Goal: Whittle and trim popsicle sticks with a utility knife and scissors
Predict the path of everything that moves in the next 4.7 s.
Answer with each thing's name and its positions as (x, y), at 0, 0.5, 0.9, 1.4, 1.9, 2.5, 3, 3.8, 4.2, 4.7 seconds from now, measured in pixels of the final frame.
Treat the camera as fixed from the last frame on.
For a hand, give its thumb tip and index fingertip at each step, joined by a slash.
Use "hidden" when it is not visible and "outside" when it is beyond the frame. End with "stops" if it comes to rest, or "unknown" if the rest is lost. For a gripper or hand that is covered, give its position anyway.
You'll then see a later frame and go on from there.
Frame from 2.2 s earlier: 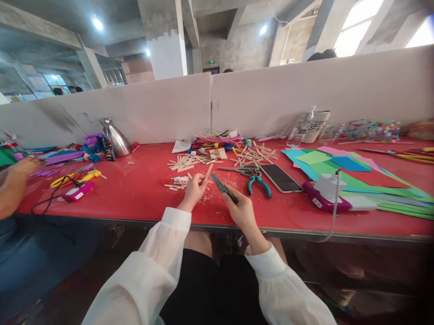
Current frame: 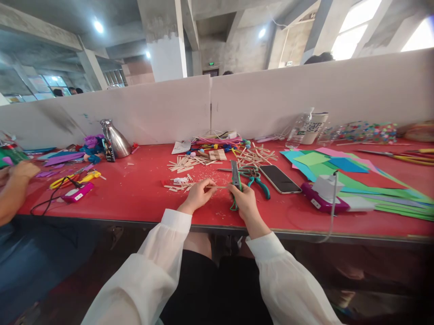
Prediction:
green and black utility knife: (237, 181) (228, 189) (225, 195) (223, 195) stops
wooden popsicle stick: (217, 187) (208, 181) (210, 181) (212, 181) (212, 180) (211, 178) (209, 176) (211, 178) stops
left hand: (216, 189)/(216, 188) (205, 181)/(207, 186) stops
right hand: (227, 184)/(227, 181) (223, 195)/(226, 182) (224, 199)/(222, 189) (222, 199)/(221, 189) (219, 196)/(215, 192) (219, 196)/(217, 188) stops

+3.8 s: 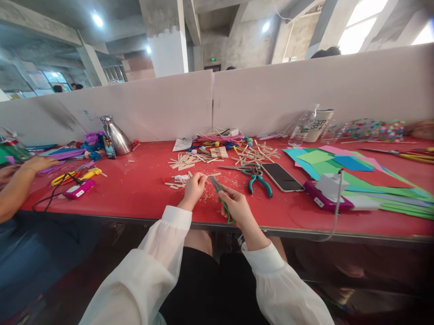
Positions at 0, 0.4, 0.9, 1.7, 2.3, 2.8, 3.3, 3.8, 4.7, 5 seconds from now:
green and black utility knife: (221, 193) (222, 194) (222, 192) (223, 189) (220, 192) (220, 193) (220, 191) (222, 194) (218, 190) (233, 190)
wooden popsicle stick: (212, 175) (211, 175) (212, 177) (210, 175) (211, 175) (210, 173) (210, 174) (212, 175) (210, 177) (203, 174)
right hand: (219, 192)/(216, 185) (220, 192)/(217, 187) (219, 193)/(217, 185) (220, 192)/(220, 184) (216, 190)/(214, 191) (219, 189)/(216, 188) (216, 193)/(215, 185) (219, 188)/(216, 190) (214, 192)/(215, 189) (228, 190)/(228, 189)

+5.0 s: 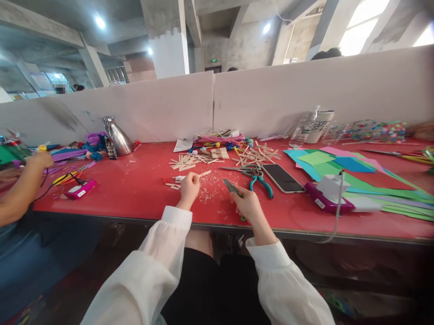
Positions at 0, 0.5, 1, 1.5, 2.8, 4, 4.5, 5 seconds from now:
green and black utility knife: (233, 190) (234, 180) (226, 181) (236, 175) (220, 189) (219, 191) (225, 191) (224, 190)
wooden popsicle stick: (203, 174) (217, 186) (205, 175) (220, 180) (211, 170) (211, 173) stops
left hand: (198, 177)/(200, 181) (213, 183)/(211, 189) (212, 180)/(213, 187) (215, 183)/(216, 187) (209, 178)/(209, 183) (208, 180)/(210, 185) (204, 179)/(207, 182) (205, 179)/(207, 182)
right hand: (229, 190)/(229, 189) (227, 183)/(226, 181) (219, 184)/(219, 181) (229, 178)/(228, 175) (218, 197)/(218, 181) (220, 200)/(215, 183) (226, 198)/(221, 182) (224, 198)/(221, 183)

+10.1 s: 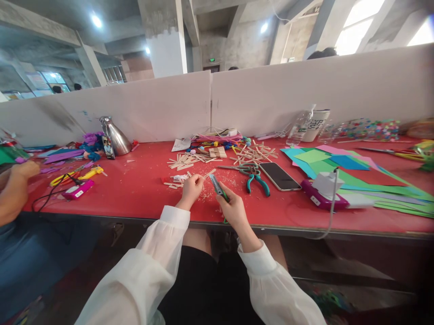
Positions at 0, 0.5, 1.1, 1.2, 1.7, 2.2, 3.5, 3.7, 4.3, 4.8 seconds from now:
green and black utility knife: (220, 190) (218, 191) (229, 155) (227, 153) (226, 161) (227, 162) (221, 166) (218, 172) stops
wooden popsicle stick: (208, 174) (210, 176) (214, 162) (212, 162) (212, 170) (213, 169) (205, 164) (203, 162) (205, 164) (201, 162)
left hand: (202, 178)/(204, 183) (204, 179)/(205, 185) (206, 167)/(208, 172) (206, 167)/(208, 171) (208, 172)/(211, 172) (209, 170)/(210, 174) (202, 168)/(201, 173) (199, 166)/(199, 172) stops
right hand: (219, 196)/(219, 183) (217, 198)/(216, 185) (223, 163)/(226, 162) (220, 160)/(226, 161) (218, 163)/(220, 166) (220, 164)/(222, 169) (218, 167)/(217, 162) (215, 174)/(211, 167) stops

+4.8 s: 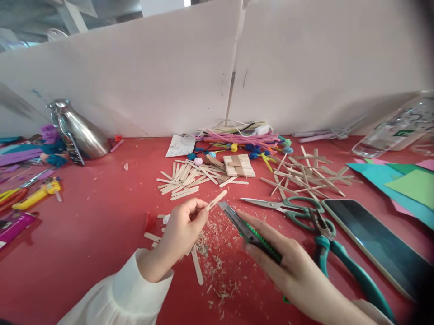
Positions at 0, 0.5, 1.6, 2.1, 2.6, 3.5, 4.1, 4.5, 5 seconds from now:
green and black utility knife: (254, 237) (252, 239) (258, 259) (255, 249) (253, 245) (233, 229) (255, 250) (251, 248) (250, 246)
wooden popsicle stick: (215, 200) (219, 201) (222, 206) (221, 201) (223, 200) (223, 209) (221, 204) (224, 205) (224, 209)
left hand: (206, 209)/(208, 217) (210, 211)/(209, 220) (208, 211)/(210, 219) (212, 210)/(211, 217) (212, 212)/(212, 218) (211, 218)/(212, 225) (210, 212)/(211, 220) (213, 214)/(213, 220) (211, 218)/(213, 229)
right hand: (247, 244)/(234, 215) (243, 245)/(234, 218) (246, 243)/(232, 219) (255, 253)/(233, 218) (250, 254)/(233, 220) (263, 269)/(232, 228) (258, 254)/(234, 220) (245, 250)/(236, 221) (246, 250)/(234, 224)

